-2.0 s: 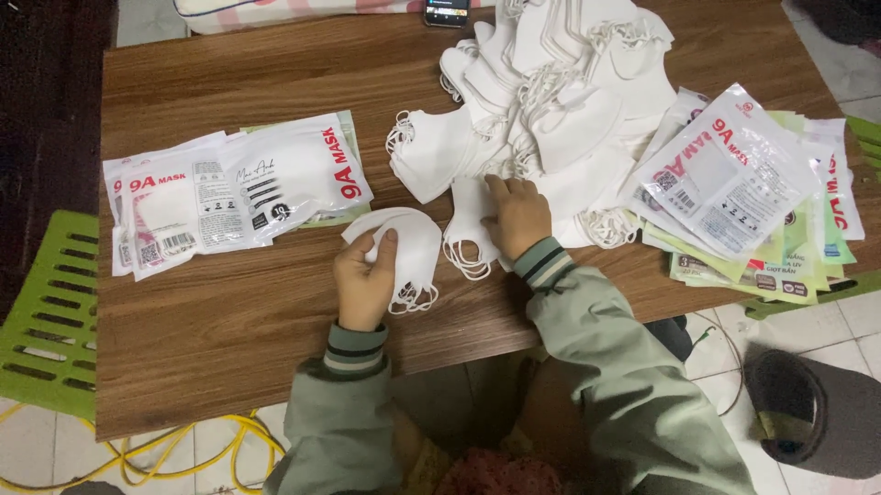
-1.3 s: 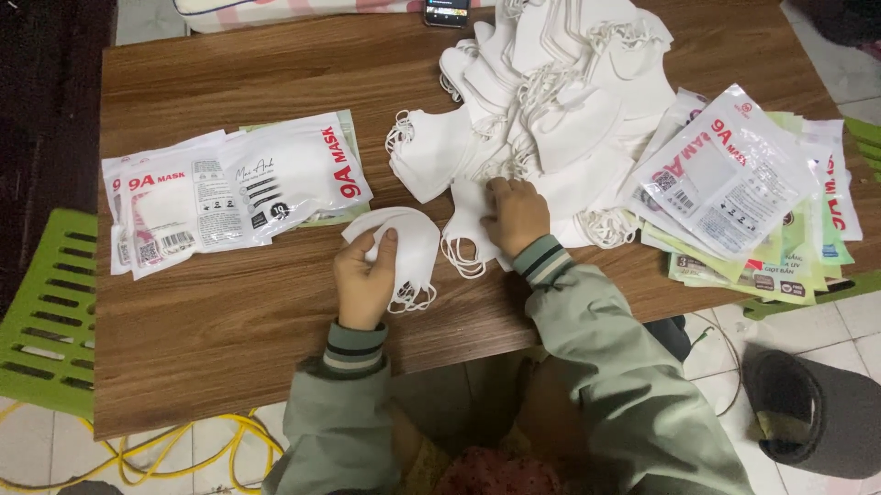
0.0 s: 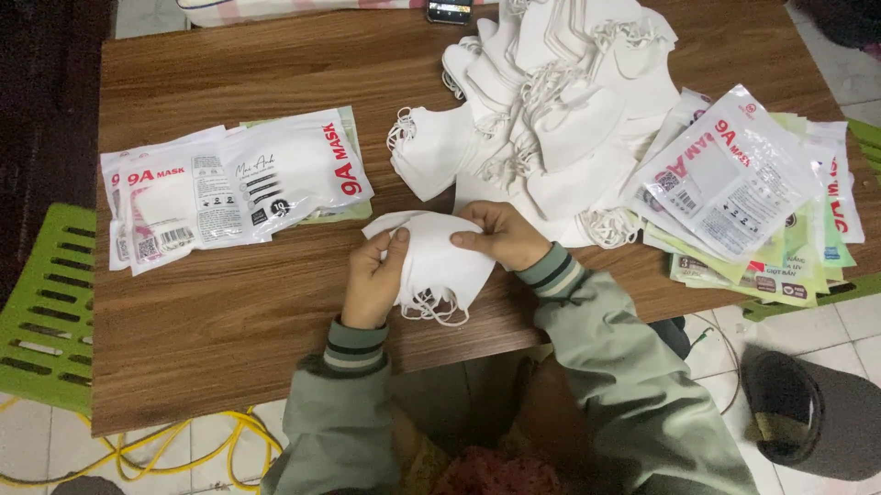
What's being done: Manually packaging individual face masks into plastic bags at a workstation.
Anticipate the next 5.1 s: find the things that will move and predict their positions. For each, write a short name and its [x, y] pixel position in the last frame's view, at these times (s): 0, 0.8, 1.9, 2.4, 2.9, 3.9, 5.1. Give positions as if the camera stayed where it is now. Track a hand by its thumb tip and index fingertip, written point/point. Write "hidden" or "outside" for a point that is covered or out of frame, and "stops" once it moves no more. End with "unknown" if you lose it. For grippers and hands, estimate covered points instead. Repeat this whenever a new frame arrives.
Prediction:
stack of white face masks: [406, 247] [406, 248] [417, 256] [394, 236] [386, 233] [368, 229] [393, 239]
white folded face mask: [475, 193] [469, 216] [447, 272] hidden hidden hidden hidden
white folded face mask: hidden hidden [527, 221] [506, 232] [506, 230] [499, 219] [442, 237]
left hand: [400, 222]/[419, 238] [397, 224]/[392, 225] [420, 236]/[427, 242] [371, 221]/[376, 213] [366, 221]/[370, 213] [352, 219]/[352, 213] [365, 216]/[380, 220]
right hand: [449, 235]/[453, 231] [482, 222]/[487, 178] [440, 241]/[442, 233] [502, 227]/[499, 212] [528, 270]/[512, 229] [500, 211]/[493, 189] [466, 219]/[456, 210]

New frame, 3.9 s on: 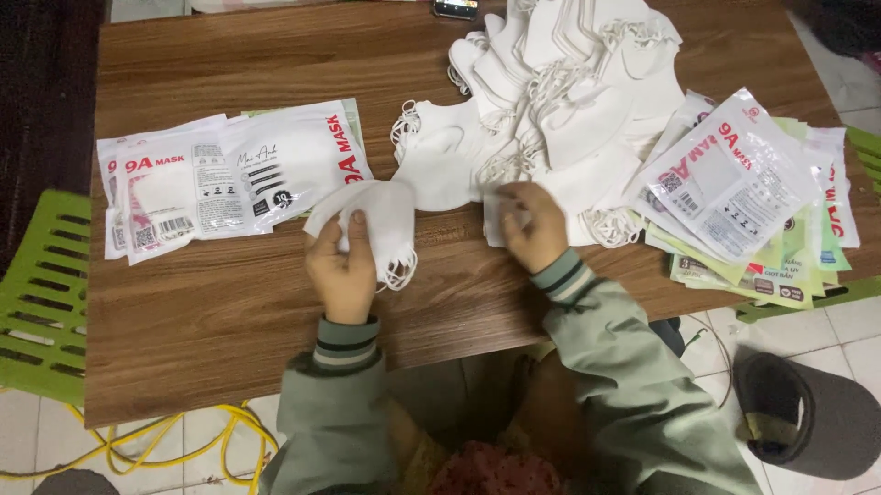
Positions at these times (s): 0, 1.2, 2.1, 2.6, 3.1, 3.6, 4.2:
stack of white face masks: [372, 224] [397, 236] [417, 256] [430, 238] [431, 243] [436, 247] [438, 249]
white folded face mask: [504, 217] [447, 234] hidden hidden hidden hidden hidden
left hand: [356, 214]/[356, 208] [370, 211]/[384, 215] [412, 228]/[380, 205] [383, 206]/[388, 214] [383, 225]/[403, 219] [389, 219]/[403, 211] [407, 223]/[412, 217]
right hand: [504, 209]/[498, 187] [470, 216]/[460, 207] [438, 266]/[430, 240] [440, 249]/[438, 216] [429, 265]/[439, 235] [428, 260]/[443, 238] [436, 257]/[446, 248]

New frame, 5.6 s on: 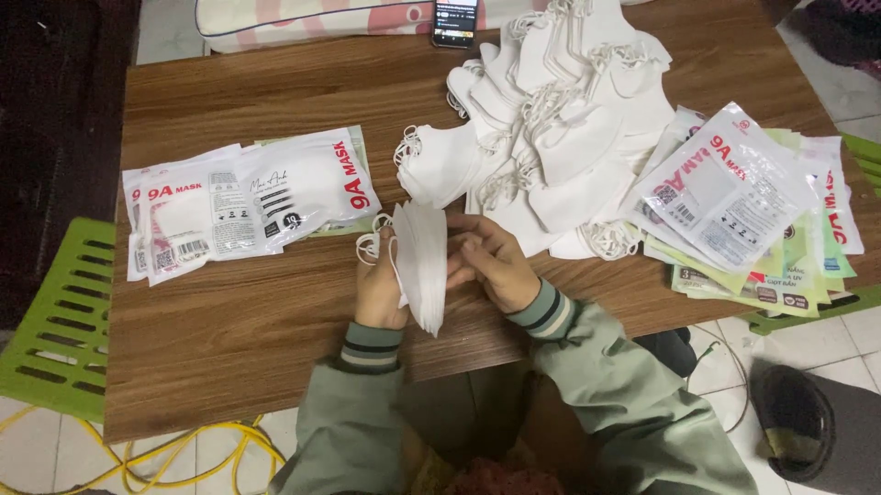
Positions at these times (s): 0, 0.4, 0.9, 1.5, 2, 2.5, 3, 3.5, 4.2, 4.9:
right hand: [463, 243]/[445, 221] [452, 252]/[442, 225] [450, 254]/[442, 227] [454, 250]/[446, 237] [444, 262]/[443, 242] [459, 243]/[459, 207] [449, 258]/[447, 241] [450, 254]/[443, 237] [461, 241]/[456, 208] [446, 261]/[445, 236]

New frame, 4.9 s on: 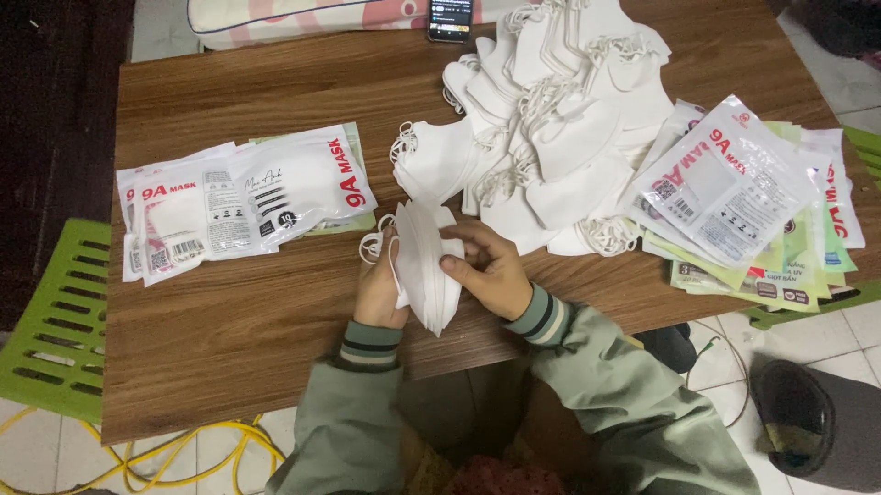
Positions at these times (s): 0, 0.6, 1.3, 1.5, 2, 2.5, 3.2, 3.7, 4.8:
right hand: [444, 258]/[443, 233] [450, 246]/[438, 229] [448, 252]/[445, 218] [451, 251]/[440, 233] [436, 267]/[437, 235] [447, 249]/[445, 212] [446, 255]/[440, 230] [451, 248]/[440, 224] [448, 255]/[448, 218]

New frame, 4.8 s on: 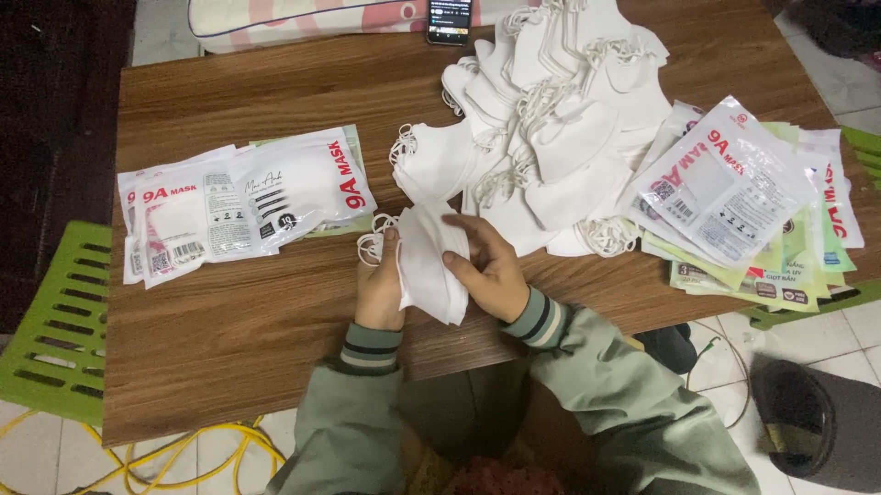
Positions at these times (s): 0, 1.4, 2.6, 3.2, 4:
stack of white face masks: [431, 261] [438, 243] [441, 250] [443, 252] [424, 221]
left hand: [391, 226]/[403, 230] [450, 285]/[388, 207] [429, 262]/[414, 240] [441, 261]/[427, 238] [435, 258]/[429, 258]
right hand: [447, 256]/[447, 218] [444, 256]/[451, 228] [441, 258]/[447, 233] [445, 254]/[451, 230] [504, 229]/[506, 200]

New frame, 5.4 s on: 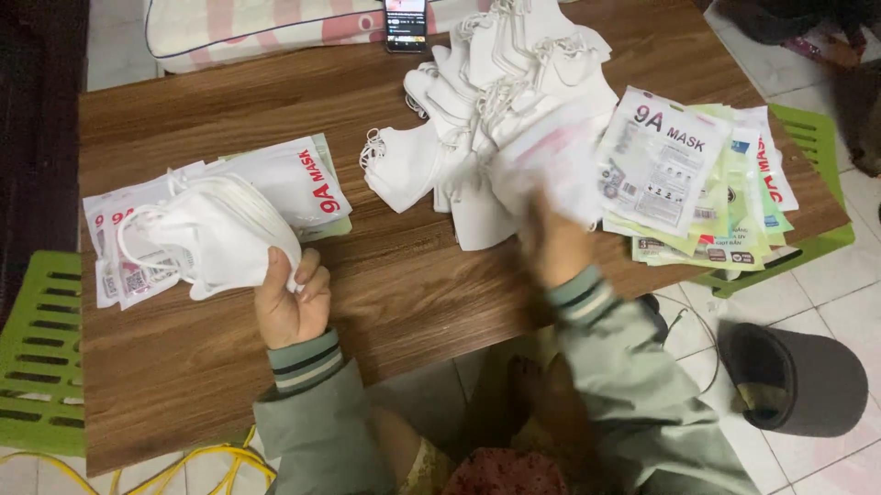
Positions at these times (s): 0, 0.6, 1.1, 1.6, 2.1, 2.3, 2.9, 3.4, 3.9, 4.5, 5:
stack of white face masks: [220, 237] [365, 211] [488, 169] [493, 174] [413, 275] [412, 269] [413, 274] [422, 283] [421, 276] [412, 275] [413, 269]
clear 9A mask bag with red lettering: [553, 162] [354, 309] [357, 304] [352, 313] [356, 300] [358, 300] [357, 300] [348, 307] [361, 285] [414, 277] [429, 279]
left hand: [272, 244]/[278, 247] [387, 251]/[385, 260] [436, 313]/[400, 276] [409, 291]/[399, 283] [399, 265]/[385, 251] [402, 265]/[384, 251] [372, 274]/[363, 262] [390, 285]/[377, 269] [410, 281]/[395, 247] [474, 292]/[476, 257] [422, 275]/[380, 231]
right hand: [526, 228]/[533, 192] [397, 246]/[383, 227] [475, 170]/[494, 151] [475, 179]/[491, 154] [407, 277]/[392, 254] [411, 266]/[403, 253] [417, 265]/[411, 244] [414, 281]/[407, 262] [408, 273]/[405, 259] [423, 280]/[419, 267] [447, 233]/[447, 224]

